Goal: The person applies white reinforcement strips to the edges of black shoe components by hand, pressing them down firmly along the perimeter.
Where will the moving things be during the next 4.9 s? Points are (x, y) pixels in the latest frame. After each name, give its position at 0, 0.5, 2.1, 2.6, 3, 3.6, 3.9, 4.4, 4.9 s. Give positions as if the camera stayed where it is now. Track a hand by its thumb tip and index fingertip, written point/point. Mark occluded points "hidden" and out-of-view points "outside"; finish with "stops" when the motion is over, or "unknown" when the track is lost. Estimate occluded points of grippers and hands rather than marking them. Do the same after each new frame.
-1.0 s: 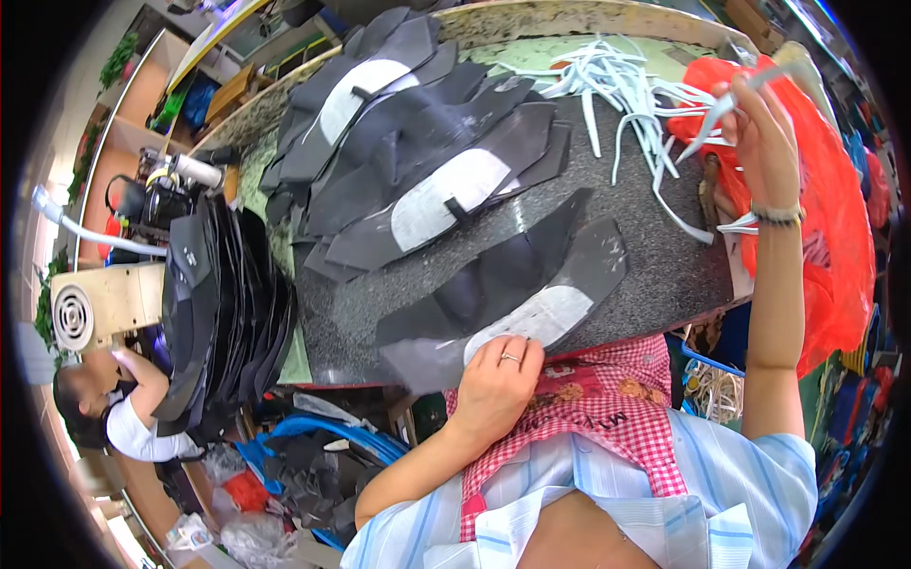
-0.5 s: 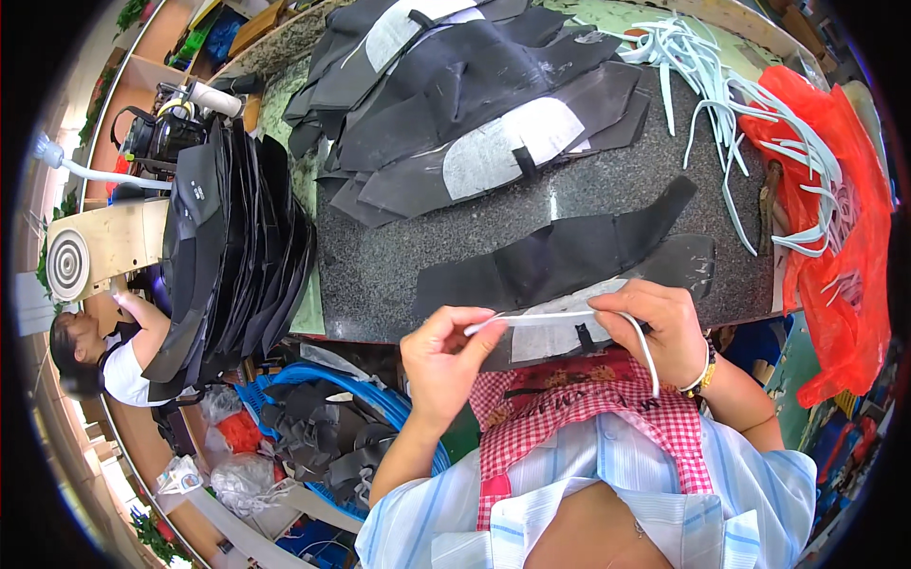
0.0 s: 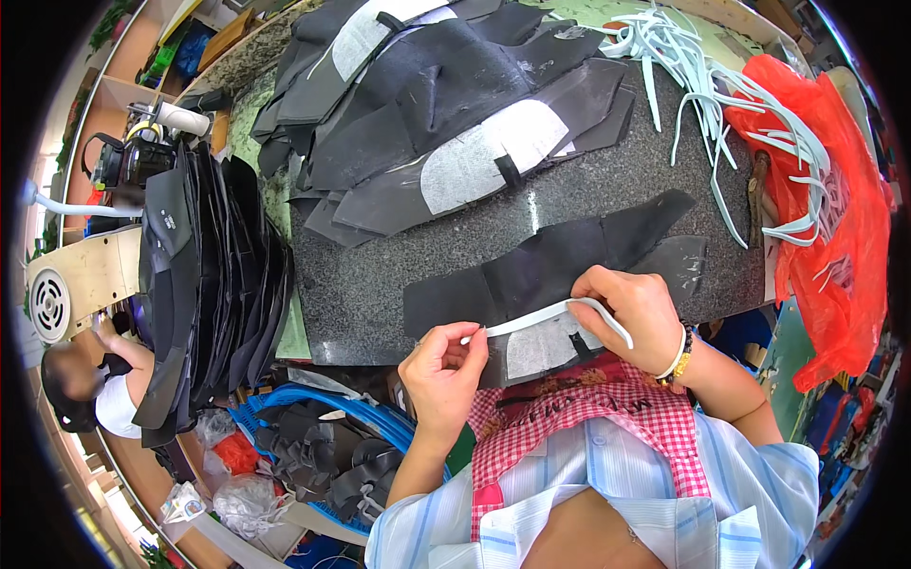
white reinforcement strip: (552, 310) (565, 304) (510, 322) (499, 310) (491, 307) hidden hidden hidden hidden
black shoe component with white patch: (552, 287) (552, 287) (581, 297) (556, 305) (556, 314) (539, 325) (545, 326) (550, 325) (555, 326)
left hand: (481, 334)/(473, 325) (588, 362)/(564, 327) (603, 322)/(615, 285) (504, 356)/(514, 320) (498, 361)/(492, 322) (498, 369)/(473, 320) (436, 298)/(421, 318) (425, 295)/(413, 297) (529, 356)/(534, 327)
right hand: (575, 308)/(585, 296) (640, 281)/(641, 266) (678, 289)/(649, 254) (593, 344)/(567, 300) (537, 322)/(518, 290) (533, 355)/(506, 324) (529, 370)/(503, 335) (512, 381)/(471, 328) (577, 374)/(563, 323)

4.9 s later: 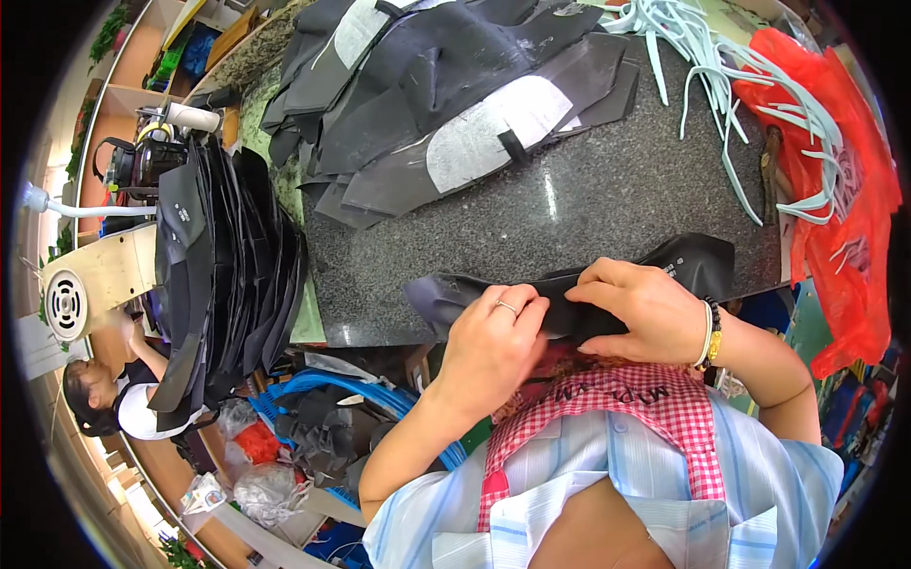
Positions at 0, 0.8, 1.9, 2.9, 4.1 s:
black shoe component with white patch: (567, 302) (559, 308) (556, 298) (558, 303) (542, 294)
left hand: (543, 334)/(547, 304) (540, 346)/(540, 345) (552, 328)/(531, 314) (505, 340)/(523, 303) (555, 346)/(570, 319)
right hand: (590, 352)/(575, 299) (574, 317)/(560, 291) (556, 288)/(566, 283) (590, 340)/(574, 307) (649, 335)/(617, 317)

